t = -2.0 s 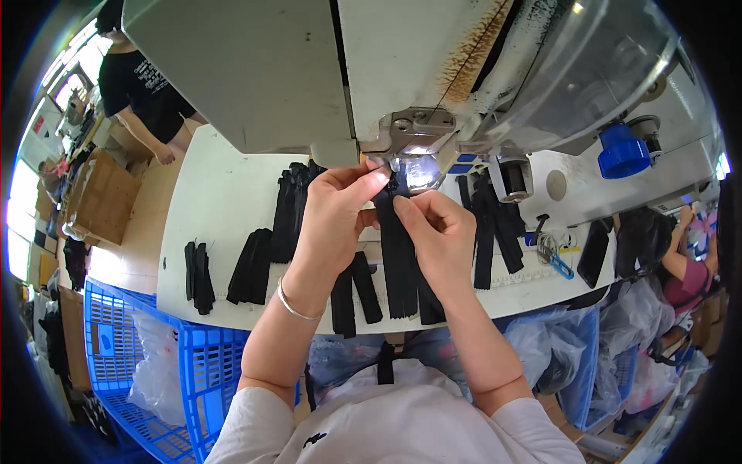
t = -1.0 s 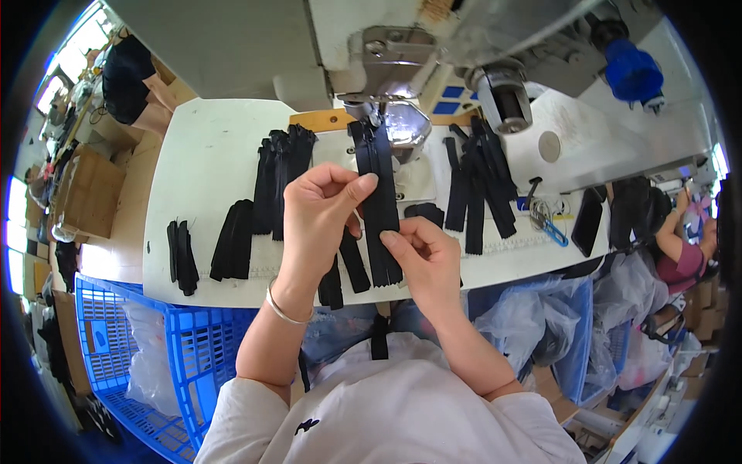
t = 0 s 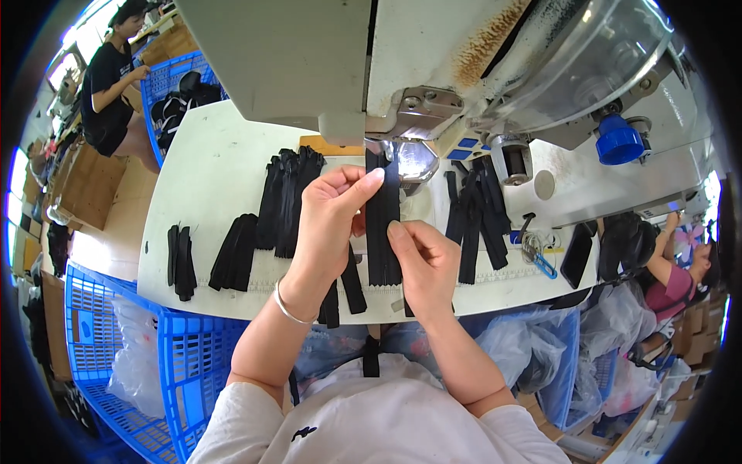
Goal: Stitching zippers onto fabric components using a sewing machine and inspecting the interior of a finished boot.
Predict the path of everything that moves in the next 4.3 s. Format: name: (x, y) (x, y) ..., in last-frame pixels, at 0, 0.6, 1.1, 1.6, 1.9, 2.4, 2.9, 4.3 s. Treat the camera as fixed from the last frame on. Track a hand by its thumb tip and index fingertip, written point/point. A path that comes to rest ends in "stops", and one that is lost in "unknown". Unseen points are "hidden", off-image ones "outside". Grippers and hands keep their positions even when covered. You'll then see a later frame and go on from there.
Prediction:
black zipper: (383, 211) (378, 170) (327, 166) (300, 201) (300, 201) (300, 201) (300, 201) hidden
black zipper: hidden hidden (475, 211) (508, 208) (434, 320) (404, 332) (396, 328) (388, 290)
black fabric strip: (329, 302) (329, 302) (329, 302) (329, 302) (329, 302) (329, 302) (324, 284) hidden
left hand: (377, 172)/(376, 184) (348, 124)/(348, 128) (317, 146)/(317, 154) (364, 219)/(350, 202) (432, 296)/(429, 288) (367, 282)/(359, 266) (359, 254)/(353, 248) (376, 250)/(369, 240)
right hand: (392, 227)/(390, 240) (424, 213)/(420, 216) (472, 207)/(480, 181) (508, 203)/(504, 205) (441, 297)/(446, 305) (403, 319)/(401, 315) (402, 321)/(409, 320) (387, 275)/(392, 279)

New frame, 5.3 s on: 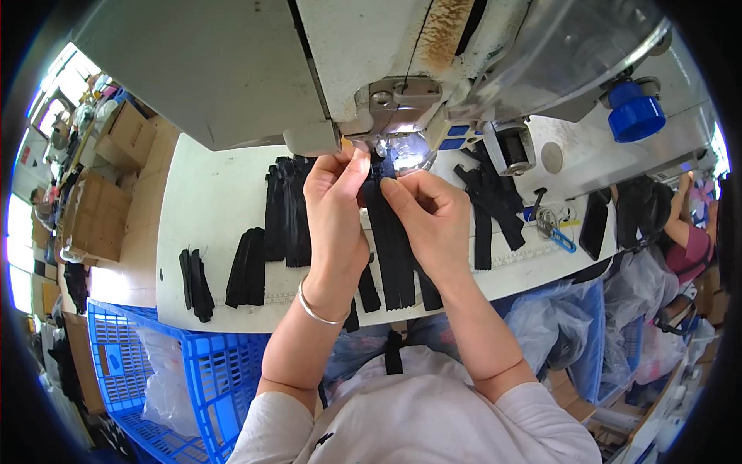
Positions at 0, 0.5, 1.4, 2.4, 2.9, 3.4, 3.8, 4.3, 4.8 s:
black zipper: (392, 238) (387, 230) (388, 231) (378, 169) (324, 170) (299, 197) (310, 213) stops
black zipper: hidden hidden hidden hidden hidden hidden (484, 214) (496, 210) (432, 316)
left hand: (361, 151)/(364, 155) (380, 206)/(367, 208) (374, 203)/(378, 211) (339, 123)/(342, 136) (296, 139)/(301, 146) (338, 222)/(333, 208) (449, 266)/(455, 246) (466, 244)/(461, 221) (429, 307)/(420, 294)
right hand: (386, 185)/(390, 196) (392, 253)/(395, 250) (399, 259)/(400, 270) (398, 209)/(396, 217) (478, 204)/(483, 182) (476, 187)/(481, 186) (474, 200)/(485, 183) (493, 207)/(489, 207) (437, 324)/(434, 325)

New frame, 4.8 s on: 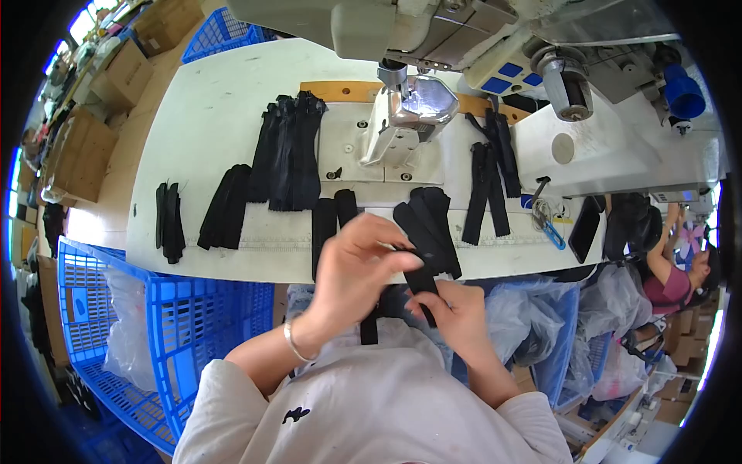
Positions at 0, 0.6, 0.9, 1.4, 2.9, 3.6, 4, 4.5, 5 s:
black zipper: (420, 282) (402, 273) (412, 308) (410, 276) (397, 185) (390, 178) (390, 181) (390, 153) (373, 106)
black fabric strip: (323, 232) (326, 242) (356, 246) hidden hidden hidden hidden hidden hidden
left hand: (420, 270)/(412, 255) (324, 217)/(315, 210) (355, 225)/(351, 217) (394, 254)/(393, 230) (382, 94)/(387, 94) (383, 154)/(379, 159) (382, 153)/(379, 156) (380, 101)/(378, 110) (338, 68)/(344, 69)
right hand: (422, 293)/(418, 293) (411, 272)/(413, 269) (404, 291)/(411, 281) (408, 263)/(415, 260) (400, 128)/(398, 141) (388, 206)/(389, 200) (392, 206)/(394, 218) (396, 151)/(397, 172) (444, 176)/(448, 170)

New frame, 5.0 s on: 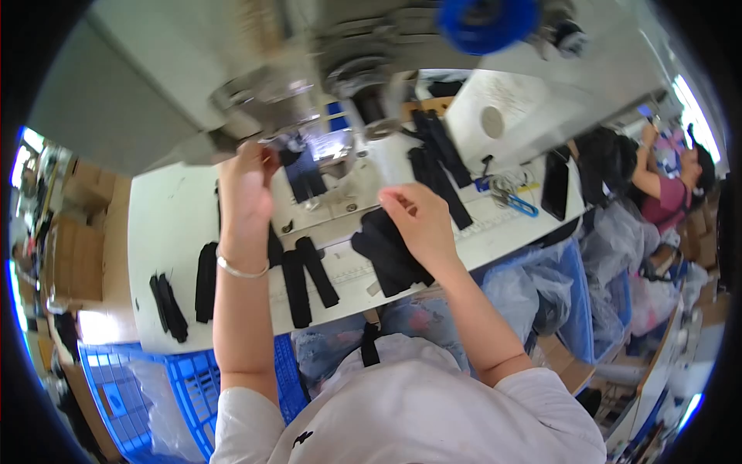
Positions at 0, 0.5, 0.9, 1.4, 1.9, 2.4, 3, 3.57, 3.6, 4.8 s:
black zipper: (298, 166) (244, 227) (257, 224) (257, 224) (257, 224) (257, 224) hidden hidden hidden hidden
black zipper: hidden (418, 188) (440, 193) (452, 194) (378, 261) (398, 290) (368, 320) (387, 318) (387, 318) (337, 235)
left hand: (259, 141)/(263, 142) (233, 198)/(228, 201) (416, 242)/(425, 223) (421, 194)/(423, 187) (371, 240)/(364, 242) (306, 269)/(293, 245) (336, 282)/(335, 271) (351, 288)/(347, 275) (350, 288)/(347, 275) (291, 161)/(299, 160)
right hand: (387, 203)/(390, 195) (422, 188)/(423, 162) (424, 175)/(432, 151) (465, 188)/(476, 168) (401, 274)/(405, 273) (389, 284)/(396, 281) (364, 297)/(368, 289) (372, 292)/(379, 288) (372, 292)/(379, 288) (321, 183)/(323, 195)

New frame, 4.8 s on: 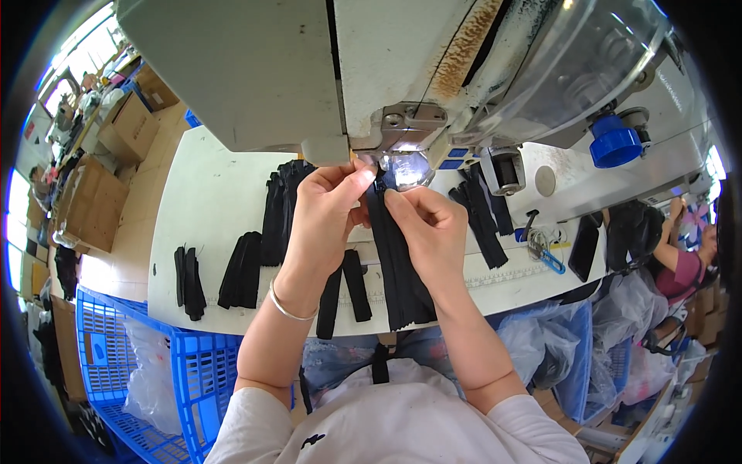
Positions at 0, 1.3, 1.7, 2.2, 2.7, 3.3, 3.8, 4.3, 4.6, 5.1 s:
black zipper: (392, 249) (384, 248) (384, 223) (375, 181) (298, 228) (309, 211) (334, 225) stops
black zipper: hidden hidden hidden hidden hidden hidden (513, 219) (484, 277) (431, 337) (417, 356)
bunch of black zippers: (481, 215) (481, 215) (481, 215) (481, 215) (478, 198) (490, 214) (483, 226) (473, 223) stops
left hand: (366, 169)/(371, 170) (377, 222)/(374, 228) (368, 177)/(368, 187) (341, 148)/(337, 146) (299, 190)/(304, 181) (301, 195)/(312, 198) (457, 269)/(460, 246) (478, 306)/(486, 270) (427, 330)/(419, 321) (347, 276)/(348, 280)
right hand: (391, 198)/(388, 209) (391, 271)/(391, 278) (390, 226)/(390, 238) (412, 244)/(410, 245) (481, 195)/(486, 182) (514, 179)/(519, 165) (511, 194)/(510, 173) (493, 299)/(508, 269) (428, 336)/(436, 321) (420, 352)/(428, 350)

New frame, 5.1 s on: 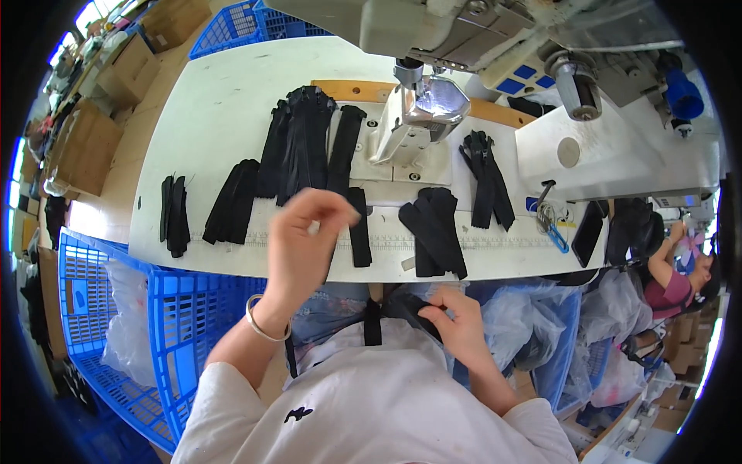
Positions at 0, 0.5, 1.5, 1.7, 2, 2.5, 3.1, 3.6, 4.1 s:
black zipper: (343, 151) (330, 149) (321, 148) (321, 148) (321, 148) (321, 148) (321, 148) hidden hidden
black zipper: (415, 313) (412, 311) (412, 288) (422, 282) (432, 281) (436, 277) (435, 244) (411, 186) (411, 189)
black fabric strip: (328, 242) (328, 242) (334, 243) (404, 262) (420, 278) hidden hidden hidden hidden
left hand: (354, 212)/(355, 217) (338, 134)/(335, 117) (353, 198)/(355, 191) (393, 224)/(398, 220) (411, 245)/(417, 228) (420, 246)/(421, 226) (414, 195)/(416, 181) (396, 102)/(398, 102) (394, 97)/(396, 95)
right hand: (419, 308)/(428, 308) (415, 312)/(413, 301) (416, 278)/(418, 271) (419, 267)/(422, 258) (424, 258)/(426, 251) (430, 258)/(435, 255) (433, 218)/(429, 225) (418, 130)/(410, 141) (419, 122)/(411, 132)

